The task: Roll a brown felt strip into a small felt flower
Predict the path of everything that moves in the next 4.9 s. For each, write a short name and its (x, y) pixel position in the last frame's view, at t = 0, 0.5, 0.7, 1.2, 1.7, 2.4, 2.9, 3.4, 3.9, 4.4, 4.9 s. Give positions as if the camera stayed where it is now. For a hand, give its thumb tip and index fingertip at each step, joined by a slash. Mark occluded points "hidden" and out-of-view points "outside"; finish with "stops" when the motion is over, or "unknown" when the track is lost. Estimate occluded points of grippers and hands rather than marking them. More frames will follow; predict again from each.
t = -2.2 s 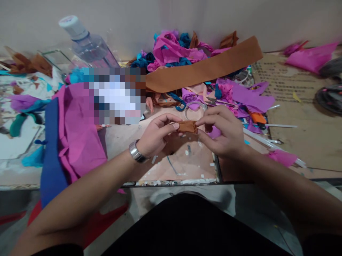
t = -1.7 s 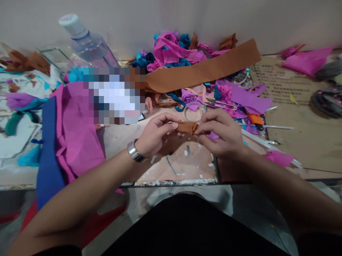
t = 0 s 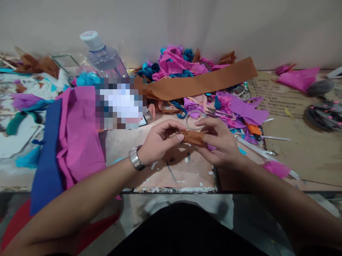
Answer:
small brown felt strip: (193, 137) (194, 137) (194, 139) (195, 139) (189, 138) (193, 136) (185, 140) (188, 140) (192, 140) (186, 141) (180, 142)
left hand: (186, 136)/(185, 130) (186, 137)/(185, 132) (186, 143)/(189, 136) (187, 143)/(196, 136) (185, 141)/(194, 133) (185, 140)/(192, 133) (191, 146)/(195, 134) (190, 141)/(191, 140) (190, 144)/(192, 140) (190, 143)/(188, 141) (189, 146)/(189, 143)
right hand: (197, 144)/(193, 142) (201, 148)/(205, 130) (197, 141)/(200, 126) (189, 149)/(194, 134) (194, 142)/(195, 137) (192, 140)/(193, 127) (190, 142)/(193, 139) (193, 147)/(187, 145) (189, 143)/(192, 137) (194, 151)/(189, 151) (188, 143)/(189, 143)

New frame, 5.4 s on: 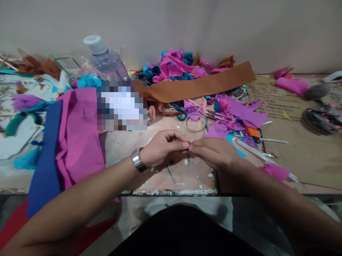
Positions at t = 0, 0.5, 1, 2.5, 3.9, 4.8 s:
small brown felt strip: (182, 140) (184, 137) hidden (186, 143) (183, 148) (183, 143)
left hand: (191, 145)/(186, 142) (190, 143)/(189, 133) (191, 145)/(192, 136) (193, 154)/(193, 135) (190, 139)/(187, 150) (190, 153)/(190, 142)
right hand: (196, 154)/(185, 151) (191, 141)/(191, 140) (188, 149)/(190, 142) (193, 144)/(192, 144) (191, 150)/(192, 152) (189, 147)/(188, 151)

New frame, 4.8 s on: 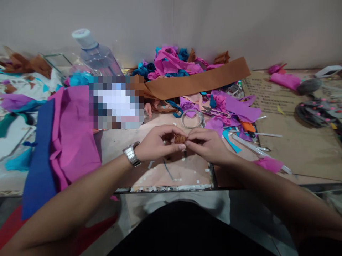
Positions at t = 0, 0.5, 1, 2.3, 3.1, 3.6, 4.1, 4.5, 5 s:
small brown felt strip: (180, 139) (179, 137) (180, 137) (170, 119) (167, 114) (169, 116) (169, 115) (184, 132) (175, 117)
white tape roll: (192, 119) (192, 119) (192, 119) (192, 119) (183, 124) (181, 127) (183, 122) (190, 133) (194, 133)
left hand: (186, 148)/(187, 138) (190, 141)/(178, 141) (180, 126)/(178, 139) (178, 125)/(175, 125) (169, 125)/(174, 122) (176, 125)/(180, 125) (178, 127)/(180, 128) (189, 150)/(187, 148) (187, 143)/(186, 126)
right hand: (185, 143)/(184, 147) (189, 141)/(186, 142) (185, 141)/(185, 147) (190, 132)/(188, 127) (190, 131)/(194, 132) (184, 145)/(188, 139) (188, 139)/(193, 112) (188, 146)/(190, 116) (192, 147)/(194, 118)

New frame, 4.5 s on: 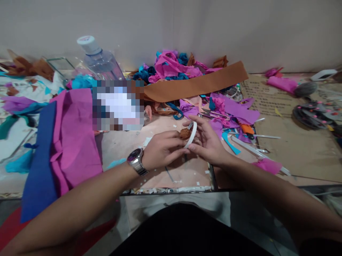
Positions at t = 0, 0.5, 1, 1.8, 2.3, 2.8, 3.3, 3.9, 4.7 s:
small brown felt strip: (184, 134) (175, 119) (174, 119) (171, 115) (175, 117) (178, 119) (181, 124) (178, 120) (178, 121)
white tape roll: (190, 134) (194, 134) (185, 141) (180, 137) (181, 140) (183, 140) stops
left hand: (189, 151)/(187, 149) (187, 145)/(186, 128) (190, 152)/(185, 128) (185, 152)/(185, 122) (181, 153)/(190, 125) (182, 152)/(193, 128) (178, 150)/(196, 133) (178, 149)/(192, 130) (178, 148)/(192, 131)
right hand: (188, 147)/(189, 118) (192, 148)/(194, 120) (184, 154)/(183, 126) (187, 142)/(187, 142) (188, 139)/(187, 148) (189, 142)/(187, 148) (194, 150)/(194, 154) (193, 147)/(187, 150) (189, 150)/(186, 151)

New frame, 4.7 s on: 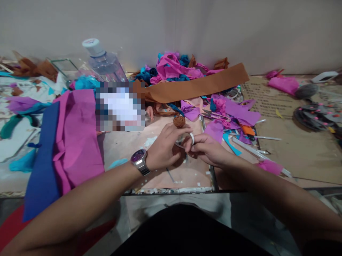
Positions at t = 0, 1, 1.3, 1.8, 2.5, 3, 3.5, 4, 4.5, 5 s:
small brown felt strip: (179, 122) (178, 120) (179, 122) (169, 113) (169, 116) (167, 115) (169, 116) (173, 117) (179, 126) (180, 128)
white tape roll: (185, 140) (184, 139) (186, 140) (178, 133) (179, 136) (177, 134) (178, 135) (180, 135) (179, 130) (179, 130)
left hand: (179, 149)/(194, 132) (178, 150)/(192, 130) (179, 150)/(194, 132) (180, 146)/(183, 120) (185, 148)/(184, 122) (188, 145)/(181, 121) (189, 145)/(183, 121) (188, 143)/(184, 130) (184, 140)/(183, 141) (185, 142)/(184, 142)
right hand: (190, 151)/(187, 152) (192, 149)/(186, 149) (190, 151)/(186, 151) (190, 140)/(191, 130) (192, 136)/(191, 138) (192, 137)/(192, 139) (189, 138)/(186, 138) (188, 139)/(186, 138) stops

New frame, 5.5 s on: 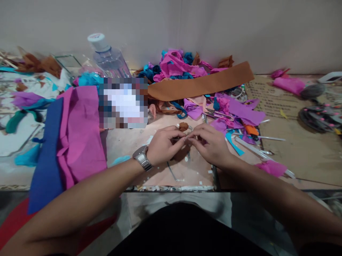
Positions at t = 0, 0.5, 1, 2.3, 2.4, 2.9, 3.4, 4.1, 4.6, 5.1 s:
small brown felt strip: (183, 127) (185, 125) (183, 122) (192, 132) (193, 132) (193, 134) (186, 123) (192, 129) (190, 130) (187, 129)
short piece of white tape: (189, 136) (189, 133) (191, 132) (186, 137) (186, 136) (183, 132) (180, 128) (190, 135) hidden hidden
left hand: (188, 138)/(189, 140) (191, 137)/(189, 140) (187, 131)/(187, 136) (189, 141)/(187, 137) (188, 140)/(188, 138) (190, 138)/(188, 142) (183, 128)/(182, 131) (190, 136)/(186, 137) (189, 139)/(187, 139) (186, 136)/(184, 138)
right hand: (190, 139)/(188, 138) (195, 137)/(190, 138) (196, 134)/(201, 120) (192, 136)/(200, 113) (192, 136)/(200, 113) (192, 139)/(200, 115) (199, 132)/(202, 129) (188, 138)/(188, 139) (188, 137)/(191, 138) (190, 138)/(189, 136)

